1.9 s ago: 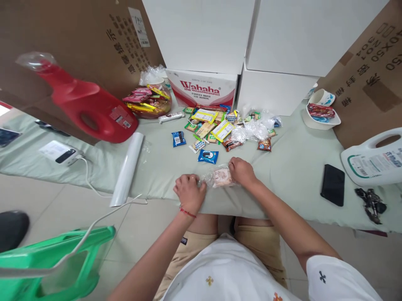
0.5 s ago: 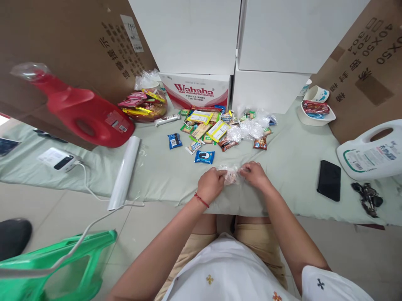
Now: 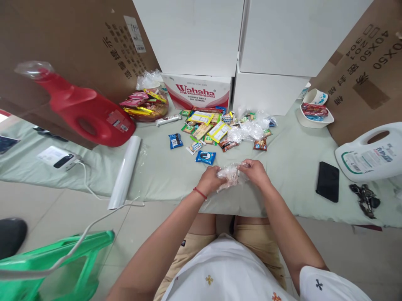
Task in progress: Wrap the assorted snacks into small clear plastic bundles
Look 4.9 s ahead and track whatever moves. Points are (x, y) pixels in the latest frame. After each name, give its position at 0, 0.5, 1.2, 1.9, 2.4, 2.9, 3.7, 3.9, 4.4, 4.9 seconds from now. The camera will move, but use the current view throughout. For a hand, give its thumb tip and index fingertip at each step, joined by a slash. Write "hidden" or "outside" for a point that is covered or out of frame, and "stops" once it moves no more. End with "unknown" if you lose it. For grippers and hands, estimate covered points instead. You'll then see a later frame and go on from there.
pink snack wrapped in clear plastic: (231, 176) (222, 177) (224, 191) (236, 182) (281, 144) (314, 114) stops
roll of plastic wrap: (125, 171) (125, 171) (125, 171) (125, 171) (125, 171) (125, 171) (124, 167) (124, 170) (181, 170) (193, 185)
left hand: (225, 180)/(222, 173) (223, 181)/(219, 177) (228, 180)/(225, 184) (245, 177)/(240, 177) (213, 177)/(210, 180) (142, 189)/(141, 191) (117, 191)/(103, 194) (135, 185)/(122, 196) (194, 203)/(184, 205) (181, 205)/(201, 199)
right hand: (237, 166)/(240, 171) (220, 194)/(220, 174) (225, 197)/(221, 181) (244, 183)/(240, 181) unknown

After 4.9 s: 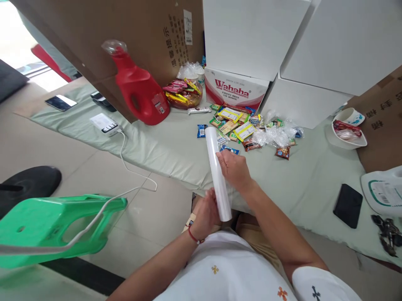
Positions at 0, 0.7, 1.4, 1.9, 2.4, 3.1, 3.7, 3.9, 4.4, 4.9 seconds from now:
roll of plastic wrap: (218, 174) (221, 188) (218, 189) (225, 197) (226, 192) (221, 196) (167, 154) stops
clear plastic wrap sheet: hidden (245, 183) (274, 178) (274, 193) (274, 194) (270, 201) (275, 196) (275, 196) (270, 191) (262, 189)
left hand: (207, 189)/(223, 189) (224, 175)/(223, 173) (219, 171)/(223, 176) (235, 178)/(226, 179) (236, 172)/(227, 176) (226, 171)/(220, 179) (181, 139)/(174, 142) (178, 138)/(171, 140) (223, 144)/(221, 141) (253, 176)/(254, 163)
right hand: (217, 154)/(219, 163) (252, 155)/(257, 165) (319, 158)/(315, 170) (312, 179)/(309, 188) (327, 173)/(321, 172) (257, 180)/(258, 168) (260, 181)/(261, 169) (258, 180)/(259, 167) (256, 176)/(257, 164) (277, 171)/(279, 165)

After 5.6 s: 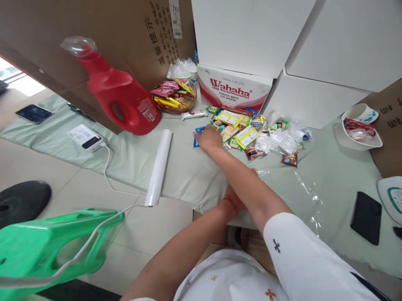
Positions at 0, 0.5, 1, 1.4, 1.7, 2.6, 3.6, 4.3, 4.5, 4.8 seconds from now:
clear plastic wrap sheet: (286, 196) (262, 205) (259, 203) (264, 202) (259, 200) (270, 209) (259, 187) stops
blue cookie packet: (243, 159) (251, 156) (257, 189) (259, 188) (259, 188) (259, 191) (256, 185) (252, 185) stops
blue cookie packet: (199, 136) (250, 158) (255, 190) (259, 190) (259, 190) (259, 192) (256, 186) (252, 186) stops
left hand: (254, 188)/(258, 173) (250, 187)/(252, 173) (244, 181)/(247, 165) (242, 167)/(242, 156) (245, 169)/(246, 165) (250, 204)/(253, 203) (242, 183)/(242, 184) (232, 177)/(233, 185) (227, 173)/(224, 173) (257, 193)/(244, 172)
right hand: (196, 134)/(208, 129) (245, 164)/(244, 148) (256, 199)/(255, 178) (276, 174)/(276, 159) (275, 171)/(272, 170) (286, 238)/(276, 237) (269, 175)/(266, 178) (270, 178)/(269, 182) stops

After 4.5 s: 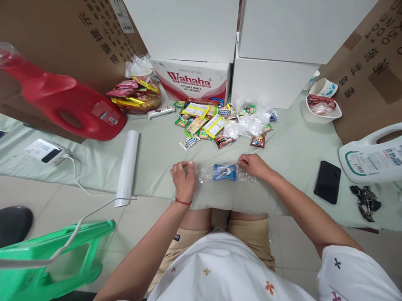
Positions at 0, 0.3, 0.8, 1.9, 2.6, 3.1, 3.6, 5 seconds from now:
clear plastic wrap sheet: (225, 173) (225, 172) (224, 174) (234, 172) (230, 166) (230, 167) (234, 178) (334, 104)
blue cookie packet: (224, 172) (224, 172) (224, 173) (234, 174) (230, 167) (230, 167) (234, 178) (334, 104)
blue cookie packet: (224, 173) (224, 172) (224, 174) (234, 175) (230, 167) (230, 168) (235, 179) hidden
left hand: (193, 164)/(193, 165) (224, 178)/(210, 160) (196, 166)/(199, 165) (230, 165)/(234, 167) (224, 169)/(224, 160) (229, 164)/(223, 160) (234, 174)/(233, 181) (193, 179)/(195, 179)
right hand: (240, 162)/(239, 166) (239, 161)/(239, 165) (241, 157)/(240, 161) (233, 167)/(241, 168) (226, 175)/(223, 168) (239, 185)/(228, 173) (242, 172)/(234, 168) (279, 113)/(279, 119)

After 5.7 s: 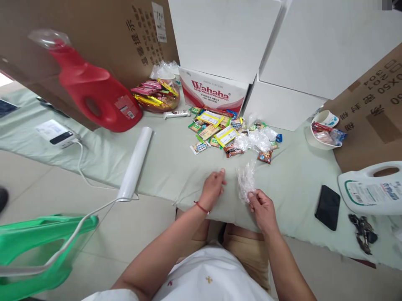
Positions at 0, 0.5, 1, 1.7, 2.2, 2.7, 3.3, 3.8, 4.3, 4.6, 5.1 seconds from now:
crumpled clear plastic piece: (247, 181) (243, 185) (284, 154) hidden hidden hidden hidden hidden hidden hidden hidden
crumpled clear plastic wad: (262, 144) (262, 144) (262, 144) (259, 147) (233, 160) (238, 163) (238, 166) (240, 167) (238, 165) (235, 163) (233, 165)
left hand: (227, 170)/(226, 180) (238, 188)/(235, 199) (191, 180)/(192, 179) (209, 172)/(212, 173) (232, 157)/(229, 160) (233, 159)/(229, 162) (236, 162)/(231, 165) (237, 171)/(236, 161) (236, 163)/(231, 162) (227, 153)/(228, 160) (222, 149)/(219, 154)
right hand: (249, 194)/(248, 198) (247, 189)/(245, 191) (297, 146)/(300, 144) (266, 145)/(268, 144) (244, 160)/(245, 160) (238, 163)/(240, 165) (247, 161)/(247, 166) (253, 158)/(253, 164) (237, 168)/(241, 161) (246, 164)/(242, 162) (250, 163)/(248, 167)

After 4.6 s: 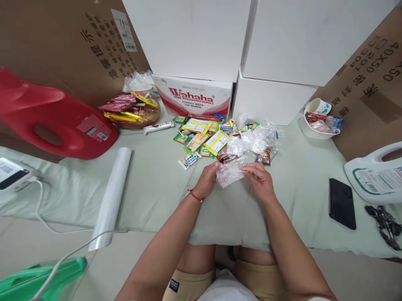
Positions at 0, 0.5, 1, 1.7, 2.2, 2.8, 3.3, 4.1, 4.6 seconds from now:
crumpled clear plastic wad: (231, 172) (230, 175) (226, 178) (229, 171) (230, 170) (231, 181) (230, 179) (231, 169) (248, 191)
left hand: (220, 162)/(222, 170) (213, 159)/(211, 165) (210, 158)/(210, 165) (214, 172)/(212, 178) (222, 175)/(222, 181) (219, 187)/(216, 194) (214, 181)/(210, 187) (236, 178)/(233, 180) (219, 177)/(217, 189)
right hand: (244, 172)/(238, 170) (248, 170)/(247, 174) (238, 172)/(239, 165) (242, 170)/(244, 171) (242, 172)/(240, 174) (242, 171)/(244, 178) (241, 175)/(242, 176) (239, 180)/(238, 183) (254, 174)/(254, 180)

